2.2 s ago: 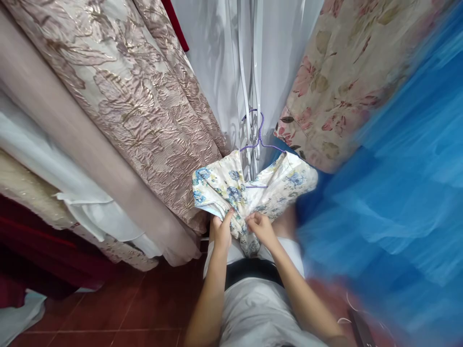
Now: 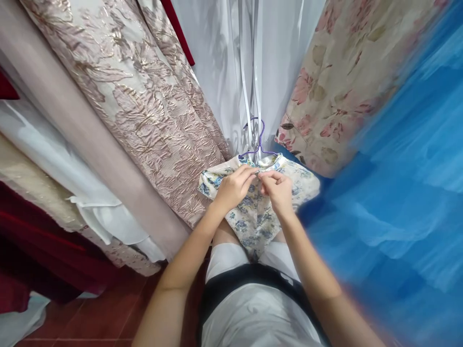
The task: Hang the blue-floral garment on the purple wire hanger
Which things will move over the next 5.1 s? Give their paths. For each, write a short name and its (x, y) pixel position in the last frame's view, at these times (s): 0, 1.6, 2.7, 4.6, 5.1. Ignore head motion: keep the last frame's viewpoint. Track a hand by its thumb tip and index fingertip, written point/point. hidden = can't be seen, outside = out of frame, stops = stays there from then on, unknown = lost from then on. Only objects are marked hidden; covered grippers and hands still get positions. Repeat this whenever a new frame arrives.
blue-floral garment: (257, 204) (285, 208) (261, 225) (262, 202) (262, 202)
left hand: (252, 177)/(259, 172) (282, 217)/(285, 222) (225, 208)/(222, 210) (238, 161)/(235, 168) (241, 161)/(236, 170)

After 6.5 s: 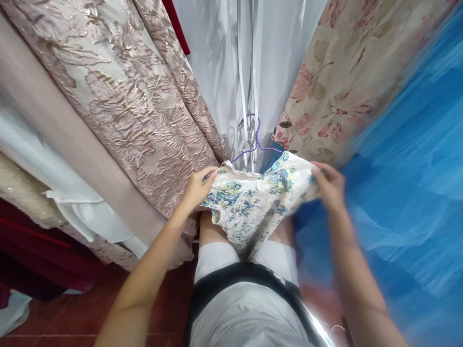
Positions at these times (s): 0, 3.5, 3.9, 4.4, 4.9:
blue-floral garment: (253, 200) (237, 201) (235, 203) (236, 202) (238, 199)
left hand: (218, 174)/(221, 171) (228, 221)/(221, 211) (229, 225)/(224, 216) (231, 223)/(227, 217) (226, 229)/(220, 224)
right hand: (312, 170)/(311, 165) (245, 224)/(248, 224) (240, 230)/(241, 232) (243, 228)/(244, 232) (247, 232)/(246, 232)

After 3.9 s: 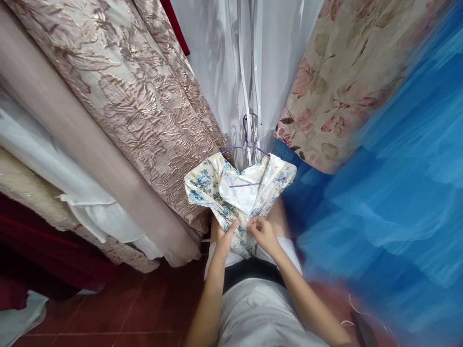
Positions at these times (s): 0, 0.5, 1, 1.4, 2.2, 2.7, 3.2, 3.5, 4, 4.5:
blue-floral garment: (241, 200) (242, 198) (244, 195) (246, 191) (247, 190) (246, 194) stops
left hand: (236, 220)/(231, 213) (238, 219)/(233, 214) (234, 225)/(228, 220) (248, 231)/(249, 225) (253, 233)/(256, 235) (256, 234)/(258, 236) (256, 238)/(257, 241) (255, 236)/(256, 239) (241, 175)/(247, 168) (249, 166)/(248, 168)
right hand: (247, 225)/(248, 227) (250, 223)/(251, 227) (254, 226)/(253, 227) (249, 229)/(251, 233) (255, 210)/(254, 215) (247, 170)/(249, 178) (246, 160)/(248, 170) (247, 165)/(248, 173) (255, 177)/(253, 182) (250, 176)/(254, 183)

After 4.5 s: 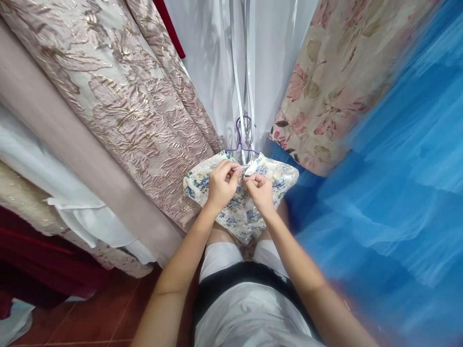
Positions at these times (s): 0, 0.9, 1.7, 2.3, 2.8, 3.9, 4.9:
blue-floral garment: (242, 198) (244, 195) (253, 199) (265, 229) (275, 249) (241, 194) (248, 195)
left hand: (242, 169)/(241, 171) (203, 167)/(195, 167) (214, 188)/(214, 190) (257, 218)/(257, 217) (258, 243)/(245, 248) (193, 175)/(194, 175) (208, 160)/(207, 148)
right hand: (244, 179)/(247, 186) (243, 220)/(247, 224) (241, 231)/(244, 235) (247, 243)/(245, 226) unknown

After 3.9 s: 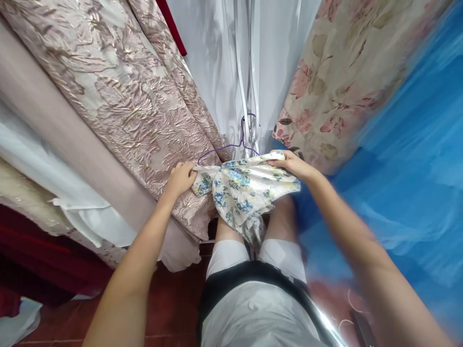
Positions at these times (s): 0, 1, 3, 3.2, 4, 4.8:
blue-floral garment: (246, 193) (253, 194) (239, 199) (245, 196) (252, 192) (259, 192)
purple wire hanger: (242, 150) (242, 150) hidden (258, 155) stops
left hand: (196, 174)/(197, 174) (212, 159)/(211, 147) unknown
right hand: (267, 164)/(272, 162) (273, 167)/(271, 162) (246, 236)/(243, 241) (252, 221)/(250, 215) (254, 215)/(256, 223) (265, 207)/(264, 214)

